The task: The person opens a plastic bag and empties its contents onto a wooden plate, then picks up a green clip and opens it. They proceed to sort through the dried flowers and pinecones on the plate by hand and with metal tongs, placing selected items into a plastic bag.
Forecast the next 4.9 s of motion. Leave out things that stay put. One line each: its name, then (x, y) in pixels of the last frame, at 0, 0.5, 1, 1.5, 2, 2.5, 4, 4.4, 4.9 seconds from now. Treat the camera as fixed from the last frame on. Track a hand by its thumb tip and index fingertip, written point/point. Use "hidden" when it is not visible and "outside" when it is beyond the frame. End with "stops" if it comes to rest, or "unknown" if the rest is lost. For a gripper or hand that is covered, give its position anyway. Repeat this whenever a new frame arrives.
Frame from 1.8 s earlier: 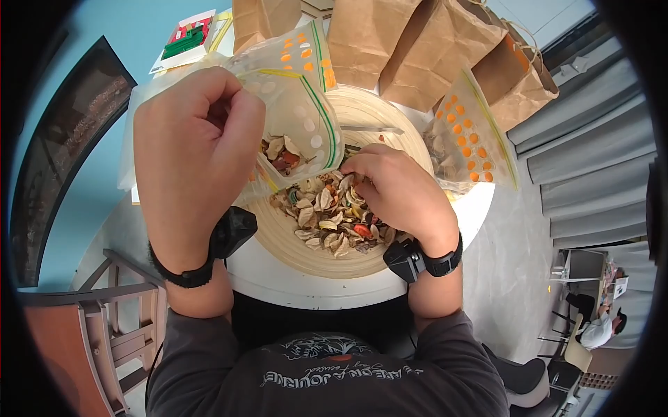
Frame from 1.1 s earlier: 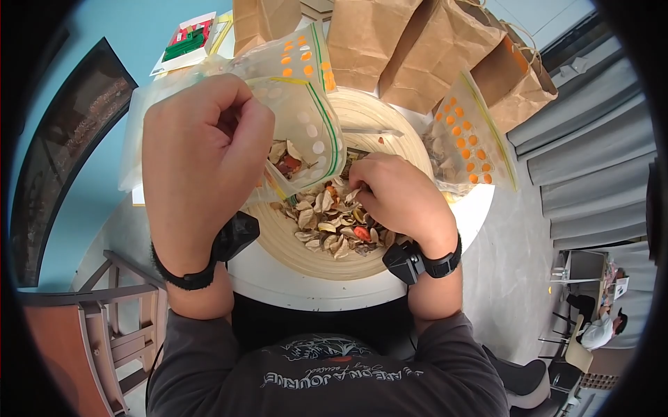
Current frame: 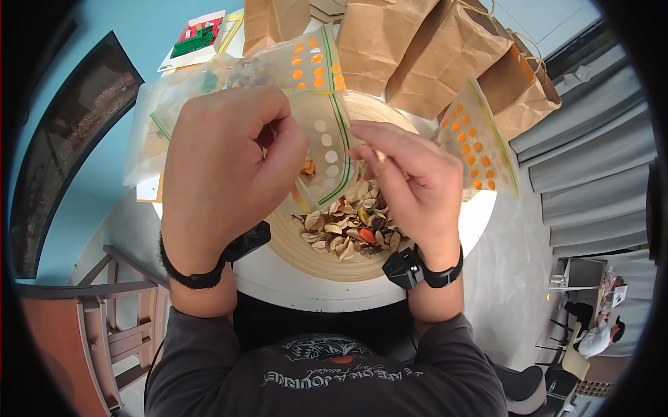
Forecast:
clear zip bag with green seal and dots: (313, 146) (311, 146) (304, 138) (306, 138) (307, 144) (306, 142) (278, 124) (243, 118) (263, 113)
left hand: (287, 128)/(271, 135) (271, 113)/(265, 123) (256, 102)/(251, 113) (261, 104)/(255, 115) (267, 108)/(260, 121) (262, 106)/(255, 119) (233, 93)/(229, 105) (183, 82)/(181, 92) (217, 95)/(217, 85)
right hand: (371, 147)/(362, 135) (380, 158)/(375, 134) (370, 190)/(359, 177) (366, 195)/(358, 187) (372, 154)/(377, 137) (355, 205)/(343, 197) (392, 183)/(387, 173) (389, 221)/(382, 208) (383, 218)/(374, 212)

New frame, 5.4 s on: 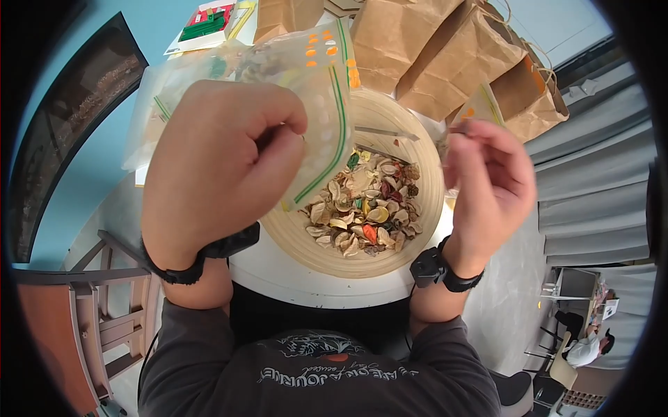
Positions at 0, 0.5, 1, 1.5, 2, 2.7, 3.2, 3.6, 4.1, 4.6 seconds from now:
clear zip bag with green seal and dots: (313, 133) (322, 135) (323, 135) (300, 121) stops
round cream dried shell: (378, 214) (377, 216) (380, 194) (384, 159) (372, 182) (365, 184) (369, 194) (372, 208) (393, 179) (417, 207)
left hand: (273, 128)/(290, 126) (287, 127)/(297, 123) (290, 123)/(297, 122) (333, 166)/(323, 149) (367, 207)/(350, 191) (335, 195)/(328, 192) (336, 203)/(331, 205) (332, 216)/(348, 208) (361, 191)/(378, 173) (383, 234)/(409, 196)
right hand: (435, 146)/(444, 131) (395, 213)/(383, 204) (394, 186)/(391, 182) (389, 158)/(391, 145) (378, 177)/(383, 160) (366, 192)/(382, 198) (372, 200)/(382, 200) (375, 211)/(380, 200) (389, 199)/(384, 196) (436, 214)/(415, 215)

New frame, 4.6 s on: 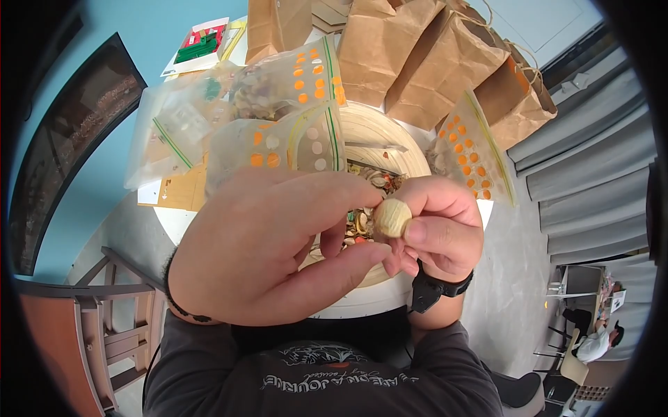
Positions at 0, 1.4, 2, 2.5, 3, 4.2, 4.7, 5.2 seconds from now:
clear zip bag with green seal and dots: (280, 146) (280, 146) (280, 146) (280, 146) (310, 162) (308, 164) (310, 164) (316, 164)
round cream dried shell: (391, 217) (369, 282) (367, 290) (523, 199) hidden hidden hidden hidden
curled yellow dried shell: (361, 222) (361, 222) (361, 222) (361, 222) (361, 222) (402, 153) (413, 153) hidden
left hand: (359, 243)/(381, 207) (354, 293)/(347, 290) (348, 296)/(340, 296) (316, 179)/(312, 145) (280, 151)/(297, 122) (286, 148)/(285, 145) (286, 149)/(287, 146) (296, 151)/(294, 153)
right hand: (411, 223)/(389, 225) (370, 290)/(372, 282) (364, 297)/(369, 284) (531, 224)/(488, 221) (382, 187)/(376, 181) (402, 160)/(413, 145) (409, 157)/(415, 146) (372, 242)/(381, 230)

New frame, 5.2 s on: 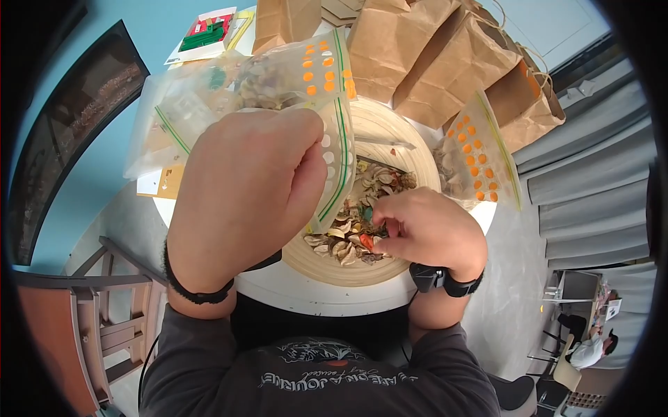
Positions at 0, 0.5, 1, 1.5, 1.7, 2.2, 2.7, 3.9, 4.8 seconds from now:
clear zip bag with green seal and dots: (329, 158) (334, 160) (334, 160) (336, 161) (338, 161) stops
bright orange dried petal: (366, 241) (366, 238) (365, 226) (361, 223) (361, 223) (361, 223) (361, 223) (356, 211) (356, 213)
left hand: (308, 143)/(305, 145) (312, 149)/(308, 149) (313, 151)/(308, 148) (312, 152)/(310, 148) (313, 154)/(310, 149) (314, 156)/(312, 152) (316, 157)/(314, 154) (323, 165)/(317, 157) (320, 158)/(315, 154)
right hand: (379, 240)/(388, 228) (387, 242)/(382, 238) (384, 230)/(381, 228) (387, 237)/(383, 238) (383, 234)/(380, 233) (388, 236)/(384, 235) (383, 236)/(383, 232) (376, 234)/(374, 224) (378, 225)/(378, 223)

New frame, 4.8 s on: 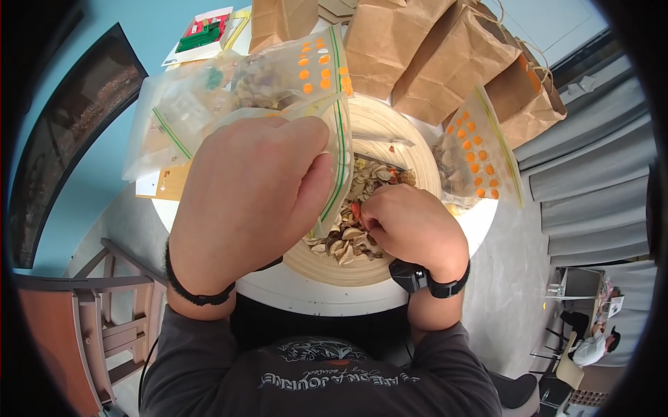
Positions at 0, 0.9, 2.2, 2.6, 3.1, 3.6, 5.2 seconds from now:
clear zip bag with green seal and dots: (336, 156) (323, 155) (326, 154) (323, 153) (315, 148) stops
cream and brown dried petals: hidden (386, 187) (465, 148) (433, 145) hidden hidden hidden
small brown pinecone: (406, 178) (406, 178) (406, 178) (406, 178) hidden hidden (409, 192)
left hand: (314, 157)/(309, 152) (295, 142)/(294, 140) (295, 143)/(294, 141) (292, 140)/(291, 137) (279, 128)/(279, 129) (278, 124)/(279, 129) (283, 128)/(283, 130)
right hand: (377, 224)/(377, 222) (388, 188)/(388, 182) (453, 158)/(475, 139) (427, 153)/(438, 137) (409, 202)/(405, 186) (425, 192)/(412, 181) (419, 201)/(408, 184)

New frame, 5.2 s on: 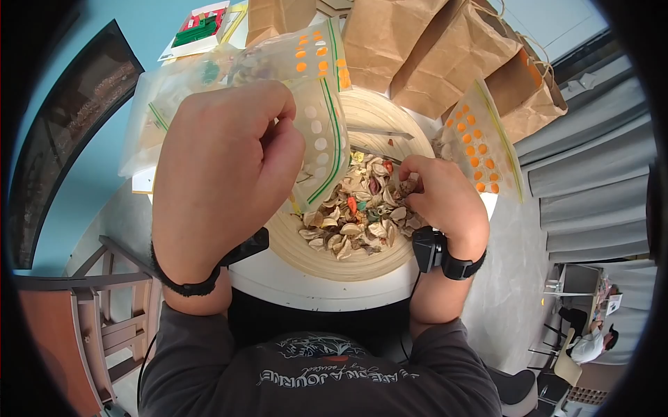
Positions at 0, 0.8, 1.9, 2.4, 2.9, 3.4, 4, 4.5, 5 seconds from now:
clear zip bag with green seal and dots: (313, 141) (311, 141) (305, 130) (299, 126) (312, 130) (310, 133) (328, 146) (314, 137) (305, 130)
small brown pinecone: (408, 186) (497, 132) hidden hidden hidden hidden hidden hidden hidden
small beige dried husk: hidden hidden hidden hidden (373, 184) (378, 153) (411, 126) hidden hidden
left hand: (279, 120)/(279, 121) (275, 119)/(275, 121) (251, 105)/(269, 95) (247, 101)/(267, 91) (261, 106)/(279, 99) (267, 114)/(281, 105) (291, 144)/(301, 134) (270, 119)/(284, 111) (260, 108)/(272, 104)
right hand: (418, 195)/(407, 178) (471, 137)/(499, 122) (436, 162)/(461, 102) (396, 179)/(391, 164) (376, 192)/(377, 176) (381, 169)/(382, 159) (410, 132)/(419, 117) (398, 151)/(398, 130) (398, 182)/(389, 176)

